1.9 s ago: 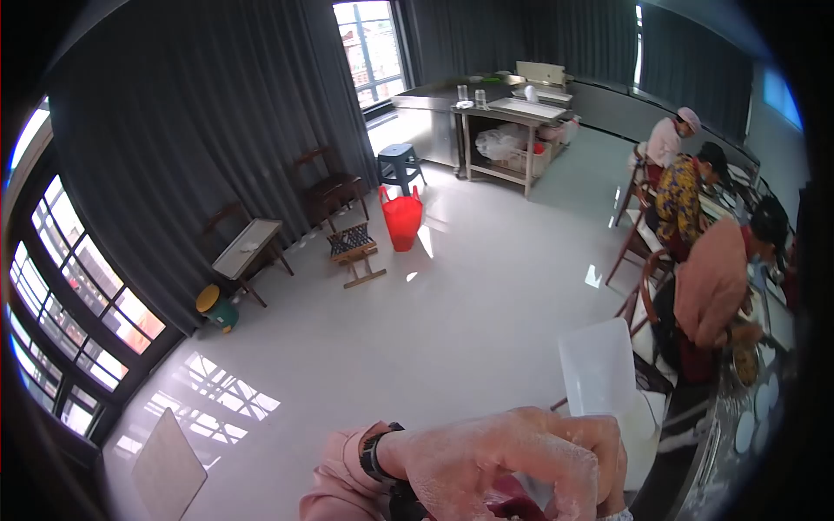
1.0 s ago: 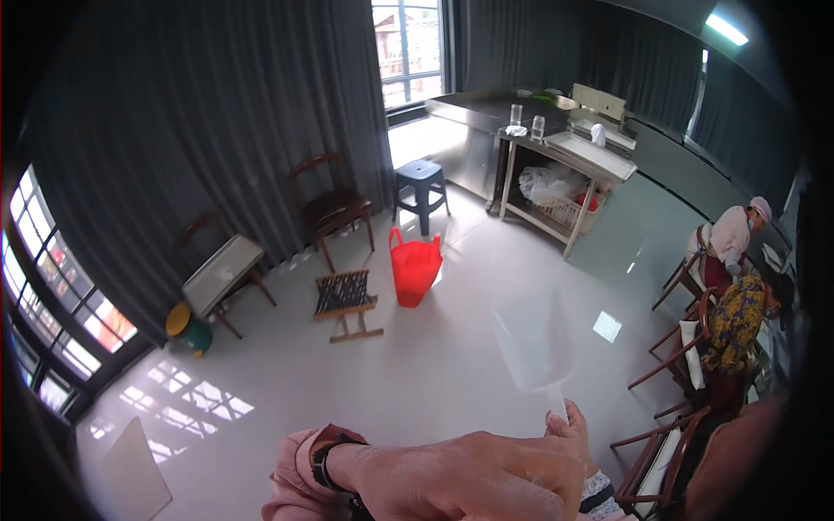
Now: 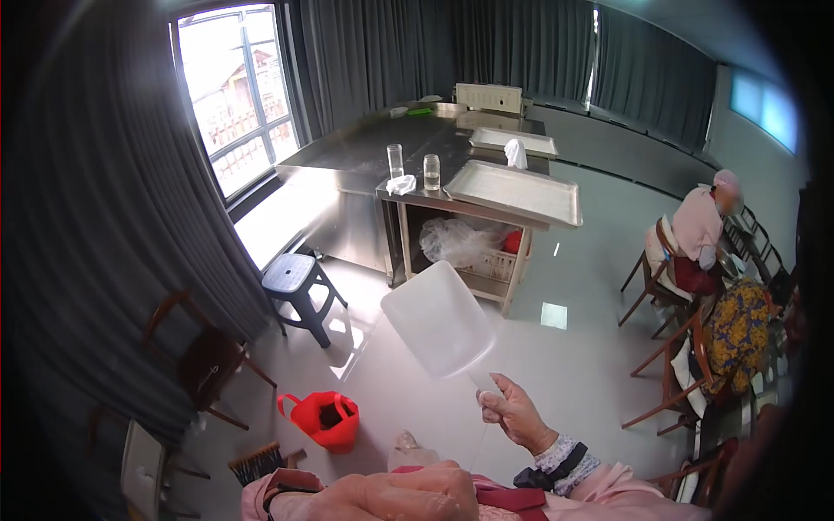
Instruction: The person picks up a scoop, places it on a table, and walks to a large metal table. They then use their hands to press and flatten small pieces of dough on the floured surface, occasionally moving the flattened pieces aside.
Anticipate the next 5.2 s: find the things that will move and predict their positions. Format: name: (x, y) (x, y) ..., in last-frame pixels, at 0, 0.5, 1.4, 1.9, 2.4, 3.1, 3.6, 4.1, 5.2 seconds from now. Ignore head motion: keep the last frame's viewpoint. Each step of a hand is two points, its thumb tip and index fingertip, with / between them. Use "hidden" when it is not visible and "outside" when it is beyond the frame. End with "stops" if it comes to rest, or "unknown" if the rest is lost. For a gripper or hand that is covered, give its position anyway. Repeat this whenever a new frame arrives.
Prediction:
translucent white plastic scoop: (439, 322) (461, 210) (429, 120) (368, 143) (368, 164) hidden hidden hidden hidden
left hand: outside (367, 161)/(380, 167) (430, 148)/(433, 152) (375, 152)/(377, 157) (369, 174)/(366, 173) (499, 248)/(510, 252) (561, 341)/(569, 349) (631, 465)/(632, 474) unknown
right hand: (483, 394)/(476, 379) (475, 254)/(477, 251) (433, 141)/(428, 145) (452, 168)/(453, 169) (470, 209)/(474, 210) (495, 393)/(501, 401) (468, 496)/(475, 503) (410, 509)/(411, 509) unknown

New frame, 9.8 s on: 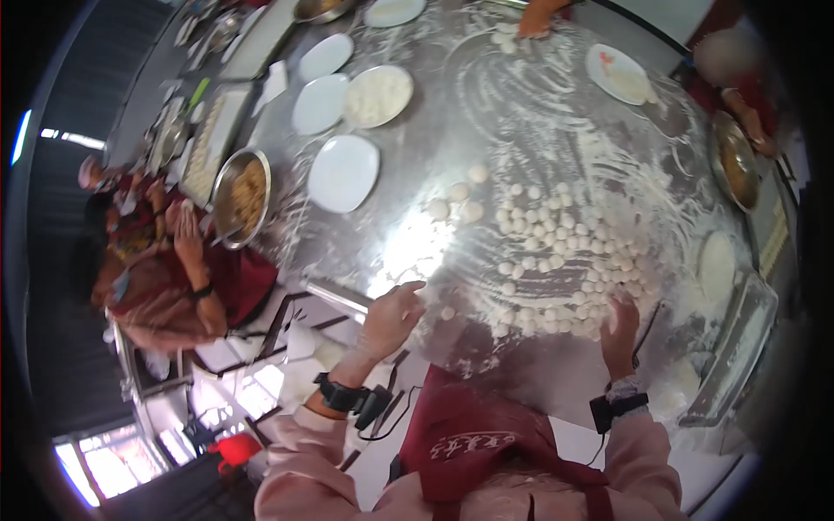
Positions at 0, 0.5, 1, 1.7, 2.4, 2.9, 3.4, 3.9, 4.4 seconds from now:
steel rolling pin: (339, 297) (339, 297) (339, 297) (339, 297) (357, 291) (349, 237) (336, 257) stops
pale pink cloth roll: (392, 317) (392, 317) (392, 317) (392, 317) (396, 308) (362, 195) (358, 219) stops
small dough piece: (438, 208) (438, 208) (438, 208) (408, 155) (415, 149) stops
small dough piece: (472, 211) (472, 211) (472, 211) (429, 180) (436, 174) stops
small dough piece: hidden hidden hidden hidden hidden (343, 320) (333, 318) (322, 315) (312, 313)
left hand: (420, 310)/(420, 283) (326, 350)/(329, 325) (346, 263)/(360, 247) (400, 226)/(421, 212) (358, 313)/(365, 298) (350, 249)/(347, 230) (421, 301)/(431, 281) (392, 279)/(403, 262) (425, 317)/(441, 303)
right hand: (604, 324)/(609, 299) (553, 336)/(559, 314) (435, 328)/(446, 308) (430, 320)/(442, 301) (428, 316)/(436, 303) (382, 292)/(394, 285) (494, 316)/(510, 304) (395, 308)/(406, 299) (482, 337)/(498, 335)

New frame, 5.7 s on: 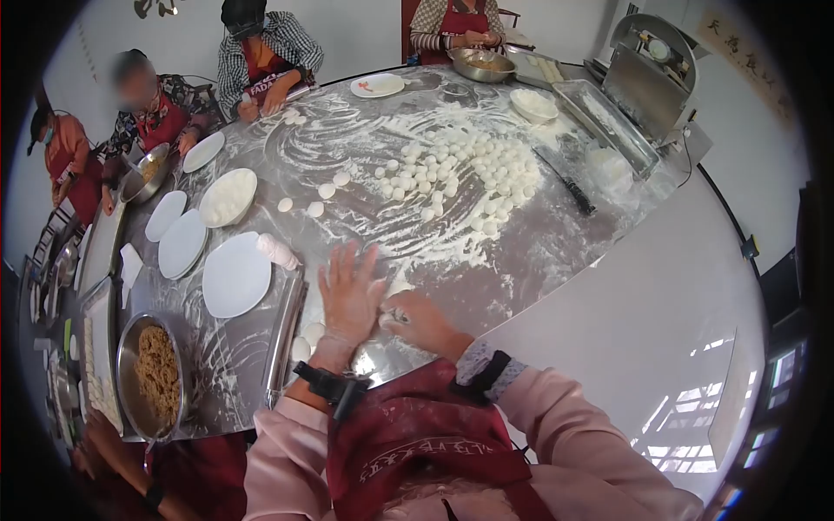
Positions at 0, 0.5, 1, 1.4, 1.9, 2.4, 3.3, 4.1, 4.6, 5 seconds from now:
small dough piece: (388, 317) (376, 325) (363, 333) (352, 339) stops
small dough piece: hidden (466, 232) (429, 258) (394, 282) (346, 315) stops
small dough piece: hidden hidden hidden (475, 241) hidden hidden (369, 317) stops
small dough piece: hidden hidden hidden hidden hidden (422, 228) hidden hidden (405, 296) (405, 296)
small dough piece: hidden hidden hidden hidden hidden hidden hidden (446, 294) (428, 300) (413, 306)
small dough piece: hidden hidden hidden hidden hidden hidden hidden hidden (485, 221) (449, 297)
left hand: (384, 287)/(375, 251) (414, 295)/(412, 264) (420, 276)/(415, 237) (432, 291)/(431, 260) (438, 283)/(433, 248) (415, 297)/(408, 264) (455, 279)/(451, 244) (439, 266)/(432, 229) (464, 283)/(459, 251) (424, 289)/(418, 257)
right hand: (390, 322)/(390, 302) (469, 245)/(468, 226) (423, 313)/(424, 291) (470, 258)/(470, 239) (451, 274)/(457, 256) (429, 241)/(424, 227) (465, 263)/(460, 247) (445, 301)/(448, 283) (485, 227)/(485, 209) (453, 304)/(451, 284)

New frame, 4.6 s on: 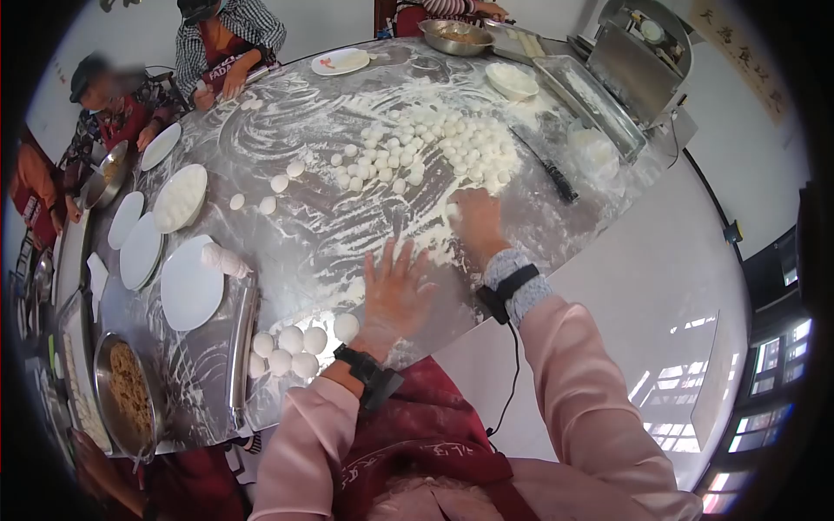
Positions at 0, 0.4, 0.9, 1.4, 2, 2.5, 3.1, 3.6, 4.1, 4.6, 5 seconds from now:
small dough piece: (388, 307) (372, 313) (353, 321) hidden hidden hidden hidden hidden hidden hidden hidden
small dough piece: (453, 212) (412, 303) hidden hidden (338, 330) hidden hidden hidden hidden hidden hidden
small dough piece: hidden hidden (464, 218) (440, 293) (363, 317) hidden hidden hidden hidden hidden hidden
small dough piece: hidden hidden hidden hidden hidden hidden hidden hidden (397, 298) (371, 314) (345, 330)
left hand: (429, 285)/(422, 249) (385, 294)/(376, 258) (447, 281)/(444, 244) (400, 295)/(393, 259) (345, 342)/(304, 305) (332, 272)/(338, 242) (353, 165)/(338, 145) (410, 284)/(423, 247) (374, 293)/(382, 267) (342, 313)/(328, 283) (346, 282)/(335, 252)
right hand: (454, 219)/(453, 199) (416, 311)/(414, 288) (465, 226)/(463, 206) (438, 301)/(437, 281) (442, 298)/(446, 281) (441, 298)/(447, 282) (440, 299)/(445, 282) (441, 300)/(443, 280) (440, 300)/(443, 280) (440, 300)/(444, 280) (444, 295)/(451, 272)

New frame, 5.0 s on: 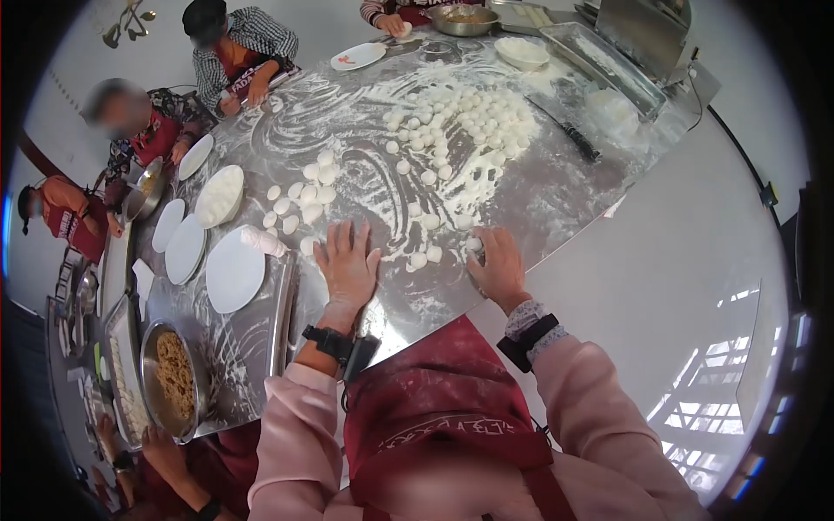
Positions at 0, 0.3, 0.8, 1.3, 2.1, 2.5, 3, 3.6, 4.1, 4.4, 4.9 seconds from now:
small dough piece: (360, 269) (342, 278) stops
small dough piece: (418, 259) (417, 263) (396, 293) hidden hidden hidden (340, 279) stops
small dough piece: (434, 253) (434, 253) (434, 253) (434, 253) (403, 282) (394, 274) (379, 261) (361, 246) stops
small dough piece: (430, 221) (430, 221) (430, 221) (430, 221) (430, 221) (430, 221) (409, 261) (392, 257) (376, 253) (367, 250) (367, 250)
small dough piece: (414, 210) (414, 210) (414, 210) (414, 210) (414, 210) (414, 210) (414, 210) (414, 210) (418, 219) (415, 263) hidden
left hand: (378, 251)/(365, 224) (414, 270)/(413, 249) (399, 304)/(398, 284) (427, 269)/(421, 227) (411, 280)/(402, 248) (418, 247)/(411, 208) (410, 265)/(409, 255) (443, 260)/(443, 220) (418, 226)/(420, 211) (413, 269)/(416, 252) (443, 233)/(437, 194)
right hand: (472, 256)/(476, 232) (474, 254)/(477, 235) (472, 252)/(474, 235) (478, 248)/(479, 228) (471, 256)/(474, 237) (483, 246)/(487, 226) (480, 248)/(484, 230) (482, 251)/(485, 233) (482, 249)/(486, 230) (481, 249)/(485, 231) (489, 245)/(488, 225)

